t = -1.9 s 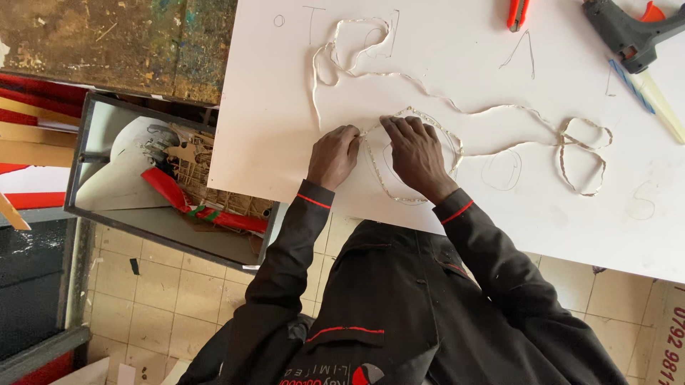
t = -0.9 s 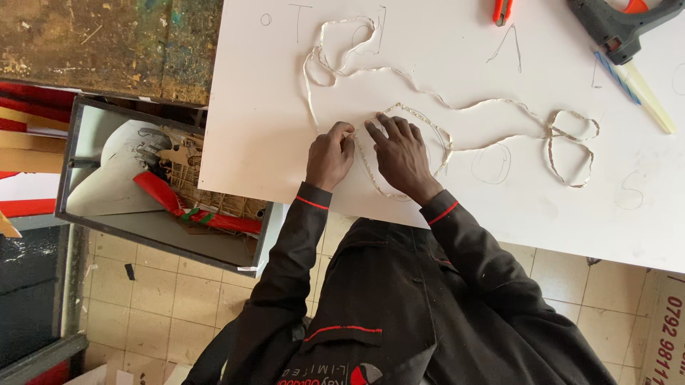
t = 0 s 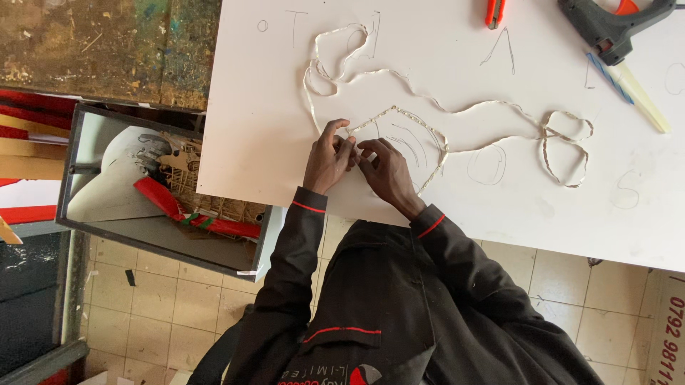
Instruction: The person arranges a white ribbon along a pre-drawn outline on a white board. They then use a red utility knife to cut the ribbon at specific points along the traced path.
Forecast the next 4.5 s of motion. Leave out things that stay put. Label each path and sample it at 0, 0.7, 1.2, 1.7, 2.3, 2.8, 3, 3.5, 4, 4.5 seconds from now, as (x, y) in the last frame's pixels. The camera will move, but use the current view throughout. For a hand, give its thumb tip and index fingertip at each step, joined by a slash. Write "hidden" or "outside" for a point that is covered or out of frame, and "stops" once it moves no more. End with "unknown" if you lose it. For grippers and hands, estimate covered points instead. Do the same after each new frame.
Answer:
left hand: (352, 138)/(350, 126) (354, 126)/(359, 137) (352, 134)/(375, 126) (365, 126)/(371, 130) (356, 129)/(360, 131) (353, 125)/(358, 127) (354, 129)/(360, 132) (362, 129)/(362, 130) (361, 129)/(364, 122) (359, 129)/(362, 129)
right hand: (359, 158)/(359, 147) (354, 148)/(357, 147) (359, 148)/(361, 148) (371, 137)/(373, 126) (377, 144)/(371, 137) (376, 153)/(370, 149) (379, 150)/(374, 147) (382, 159)/(377, 154) (381, 165)/(374, 157) (384, 168)/(377, 157)

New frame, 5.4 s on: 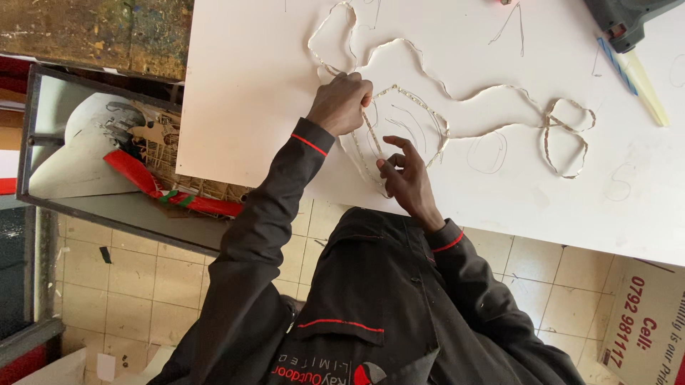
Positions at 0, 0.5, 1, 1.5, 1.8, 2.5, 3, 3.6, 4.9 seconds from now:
left hand: (345, 107)/(360, 108) (349, 105)/(361, 109) (350, 103)/(361, 110) (368, 116)/(362, 109) (365, 120)/(365, 100) (367, 144)/(363, 124) (304, 127)/(298, 122) (375, 156)/(377, 155) (372, 94)/(367, 96)
right hand: (381, 161)/(382, 142) (377, 168)/(373, 143) (379, 171)/(372, 145) (380, 177)/(370, 145) (378, 174)/(371, 146) (382, 177)/(383, 159) (382, 185)/(383, 159) (377, 184)/(379, 158) (401, 181)/(413, 143)

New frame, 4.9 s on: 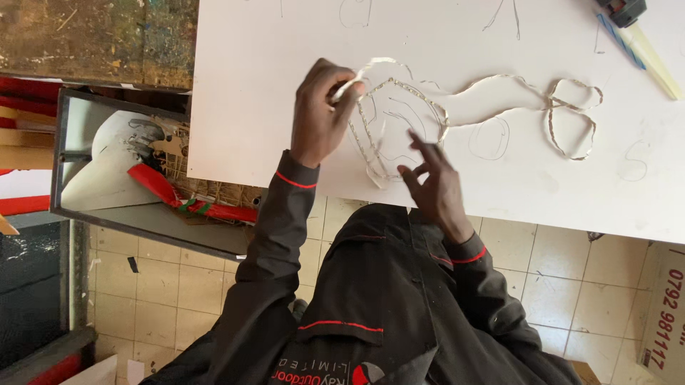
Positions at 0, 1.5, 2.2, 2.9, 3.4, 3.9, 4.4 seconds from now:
long white ribbon strip: (421, 95) (443, 113) stops
left hand: (360, 83)/(357, 85) (379, 159)/(381, 159) (379, 166)/(379, 170) (386, 166)/(386, 152) (381, 165)/(375, 157) (377, 159)/(374, 156) (375, 163)/(375, 159)
right hand: (401, 170)/(409, 132) (397, 175)/(403, 174) (405, 178)/(405, 179) (415, 157)/(416, 156) (419, 159)/(426, 154) stops

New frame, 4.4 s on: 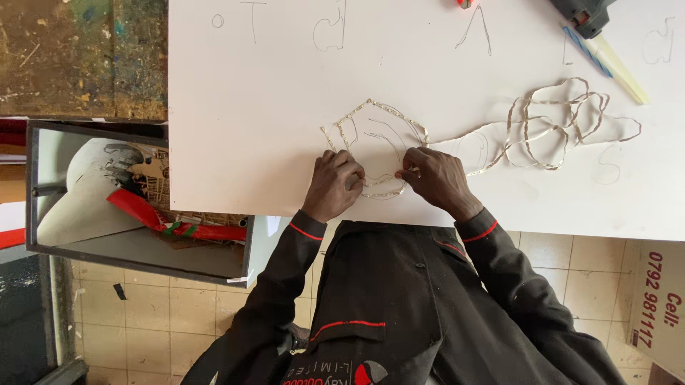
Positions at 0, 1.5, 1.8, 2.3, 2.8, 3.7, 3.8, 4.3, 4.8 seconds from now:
long white ribbon strip: (423, 130) (415, 125) (404, 117) (400, 115) (397, 111) (419, 127) stops
left hand: (361, 183)/(360, 179) (399, 177)/(401, 174) (399, 174)/(405, 172) (396, 176)/(406, 173) (394, 181)/(405, 176) (393, 187)/(405, 173) (393, 187)/(404, 172) (395, 181)/(404, 173) (402, 181)/(406, 168)
right hand: (401, 175)/(410, 168) (422, 155)/(420, 151) (402, 156)/(404, 154) (401, 152)/(401, 149) (402, 138)/(402, 137) (417, 116)/(413, 102) (430, 111)/(423, 93) (503, 53)/outside (505, 105)/(497, 106)

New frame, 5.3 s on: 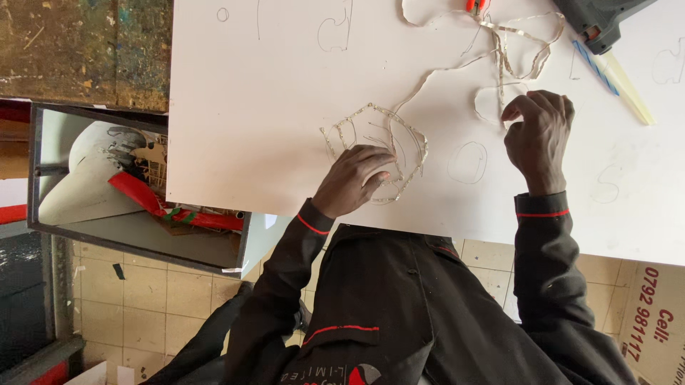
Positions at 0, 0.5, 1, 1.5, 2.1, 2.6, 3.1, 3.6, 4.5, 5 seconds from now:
long white ribbon strip: (417, 133) (413, 130) (404, 106) (417, 97) (418, 133) (417, 130) (419, 135) (420, 137) (401, 114) (402, 112)
left hand: (388, 173)/(397, 160) (388, 141)/(401, 123) (408, 141)/(420, 132) (415, 130)/(417, 134) (415, 130)/(413, 133) (406, 123)/(418, 122) (405, 130)/(414, 134) (408, 133)/(410, 138) (405, 153)/(423, 139) (412, 164)/(423, 136)
right hand: (520, 124)/(506, 120) (441, 154)/(424, 138) (439, 152)/(432, 140) (441, 150)/(438, 147) (441, 153)/(436, 150) (434, 152)/(434, 146) (429, 154)/(430, 148) (426, 154)/(429, 144) (427, 153)/(428, 152) (427, 155)/(429, 143)

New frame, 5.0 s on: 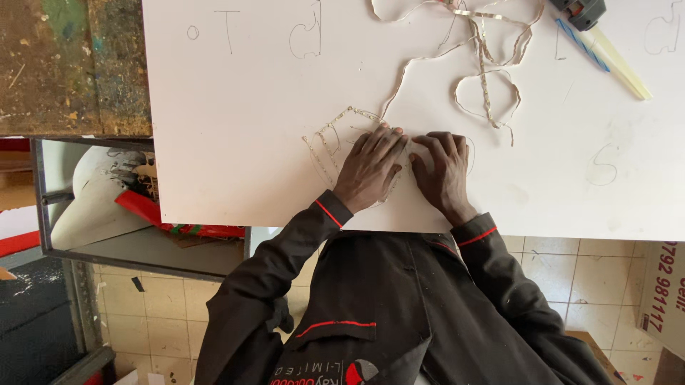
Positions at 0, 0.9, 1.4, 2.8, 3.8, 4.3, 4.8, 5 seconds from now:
long white ribbon strip: (383, 115) (391, 130) (387, 128) (375, 125) stops
left hand: (399, 167)/(406, 138) (374, 154)/(377, 150) (372, 140)/(358, 125) (364, 132)/(358, 101) (369, 137)/(367, 135) (351, 126)/(346, 128) (347, 131)/(339, 134) (347, 131)/(338, 134)
right hand: (413, 156)/(414, 143) (393, 175)/(383, 173) (391, 188)/(380, 175) (354, 79)/(359, 82) (388, 171)/(376, 164) (392, 176)/(378, 163) (382, 175)/(376, 166) (380, 173)/(375, 165)

